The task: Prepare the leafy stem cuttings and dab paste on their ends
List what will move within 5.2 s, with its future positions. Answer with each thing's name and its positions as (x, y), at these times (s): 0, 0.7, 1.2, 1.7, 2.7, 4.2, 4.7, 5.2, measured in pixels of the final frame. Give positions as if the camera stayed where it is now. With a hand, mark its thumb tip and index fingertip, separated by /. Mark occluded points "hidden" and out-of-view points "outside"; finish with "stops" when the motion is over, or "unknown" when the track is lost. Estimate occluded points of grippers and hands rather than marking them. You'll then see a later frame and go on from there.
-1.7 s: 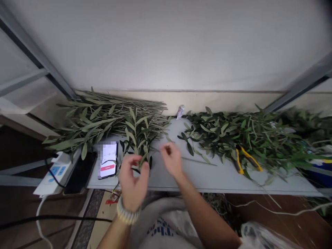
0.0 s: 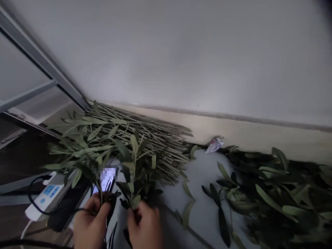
leafy olive cutting: (96, 177) (115, 178) (106, 201) (100, 200) (63, 193) (93, 173) (92, 175) (107, 153)
leafy olive cutting: (133, 172) (147, 185) (142, 195) (140, 185) (126, 175) (132, 210) stops
broad-leaved olive cutting: (146, 176) (162, 163) (163, 181) (155, 180) (146, 175) (146, 188) stops
left hand: (110, 200)/(97, 218) (98, 246)/(98, 217) outside outside/(81, 248) outside/(47, 244) (92, 225)/(92, 210) (94, 221)/(95, 208) (109, 174)/(110, 167)
right hand: (131, 211)/(128, 215) outside outside outside (116, 238)/(120, 233) unknown

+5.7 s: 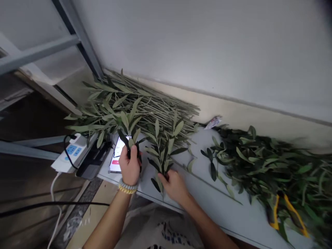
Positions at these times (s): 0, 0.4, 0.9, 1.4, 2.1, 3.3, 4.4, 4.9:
leafy olive cutting: (129, 130) (157, 131) (192, 137) (194, 140) (207, 147) stops
leafy olive cutting: (160, 154) (188, 162) (219, 177) (208, 176) (233, 166) (165, 177) (166, 131) (171, 132)
broad-leaved olive cutting: (171, 142) (210, 153) (249, 177) (231, 168) (255, 167) (235, 176) (229, 182) (226, 183)
left hand: (136, 146)/(135, 148) (155, 145)/(155, 146) (183, 147)/(180, 146) (185, 152)/(173, 139) (232, 191)/(222, 190) (178, 208)/(169, 196) (170, 148)/(164, 154) (173, 153)/(158, 144)
right hand: (159, 174)/(163, 181) (182, 179)/(180, 186) (208, 196)/(211, 212) (200, 192)/(205, 206) (216, 186)/(216, 196) (214, 200)/(211, 203) (215, 207)/(211, 211) (214, 209)/(209, 210)

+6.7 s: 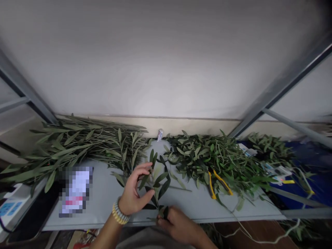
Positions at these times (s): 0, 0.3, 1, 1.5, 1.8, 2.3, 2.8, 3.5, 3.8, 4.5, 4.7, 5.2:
broad-leaved olive cutting: (156, 185) (143, 191) (146, 189) (150, 192) (142, 194) (132, 195) (134, 193) (160, 172) (158, 173) (173, 171) (172, 172) (166, 173)
white and blue paste tube: (160, 134) (160, 134) (160, 134) (160, 134) (160, 134) (160, 135) (161, 136) (181, 151) (175, 152) (188, 152) (188, 153) (180, 154)
left hand: (151, 189)/(149, 174) (137, 186)/(136, 174) (147, 185)/(149, 183) (145, 189)/(145, 189) (136, 187)/(133, 184) (127, 186)/(127, 182) (131, 180)/(135, 181) (158, 175)/(168, 173) (159, 176)/(169, 172) (173, 172)/(183, 169) (172, 173)/(182, 169) (165, 177)/(177, 170)

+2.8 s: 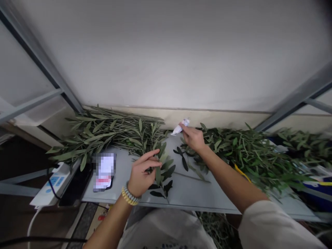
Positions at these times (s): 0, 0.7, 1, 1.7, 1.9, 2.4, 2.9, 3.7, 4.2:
broad-leaved olive cutting: (162, 176) (186, 160) (183, 161) (198, 160) (198, 160) (192, 161) (194, 161) (192, 160) (189, 157)
white and blue paste tube: (181, 127) (210, 140) (203, 141) (217, 143) (218, 143) (210, 146) (209, 150) (204, 150) (200, 148)
left hand: (158, 165)/(163, 166) (184, 162)/(194, 161) (184, 164)/(195, 160) (198, 161)/(209, 159) (198, 161)/(208, 158) (191, 164)/(203, 159) (192, 168)/(204, 161) (190, 168)/(203, 162) (187, 166)/(199, 160)
right hand: (185, 132)/(179, 125) (206, 141)/(200, 148) (199, 141)/(195, 148) (213, 141)/(208, 149) (213, 141)/(208, 149) (206, 142)/(200, 150) (203, 146)/(199, 153) (201, 148)/(196, 155) (197, 146)/(194, 154)

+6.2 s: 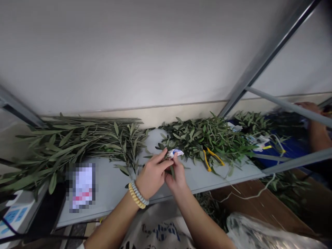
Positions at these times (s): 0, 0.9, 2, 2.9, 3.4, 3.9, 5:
broad-leaved olive cutting: (163, 159) (154, 166) (126, 176) (135, 171) (135, 174) (130, 178) (131, 176)
white and blue paste tube: hidden (204, 134) (153, 125) stops
left hand: (162, 166)/(174, 162) (150, 168)/(161, 164) (117, 174)/(121, 166) (129, 163)/(131, 158) (127, 168)/(132, 162) (123, 171)/(126, 165) (125, 166)/(126, 160)

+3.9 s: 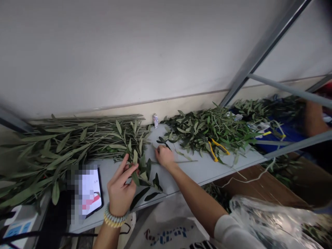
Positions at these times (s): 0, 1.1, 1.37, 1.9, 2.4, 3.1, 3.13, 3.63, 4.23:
broad-leaved olive cutting: (144, 178) (144, 176) (144, 175) (142, 177) (144, 176) (154, 156) (155, 156) (177, 149) (184, 137)
left hand: (135, 172)/(138, 165) (136, 167)/(136, 160) (136, 167)/(136, 160) (133, 171)/(134, 165) (138, 168)/(138, 162) (147, 154)/(148, 149) (148, 154)/(150, 148) (170, 147)/(176, 141) (179, 127)/(182, 122)
right hand: (156, 150)/(158, 149) (181, 126)/(185, 122) (172, 132)/(175, 130) (194, 124)/(193, 122) (192, 124)/(191, 122) (194, 120)/(195, 121) (194, 120)/(195, 121) (179, 119)/(180, 118) (200, 112)/(198, 110)

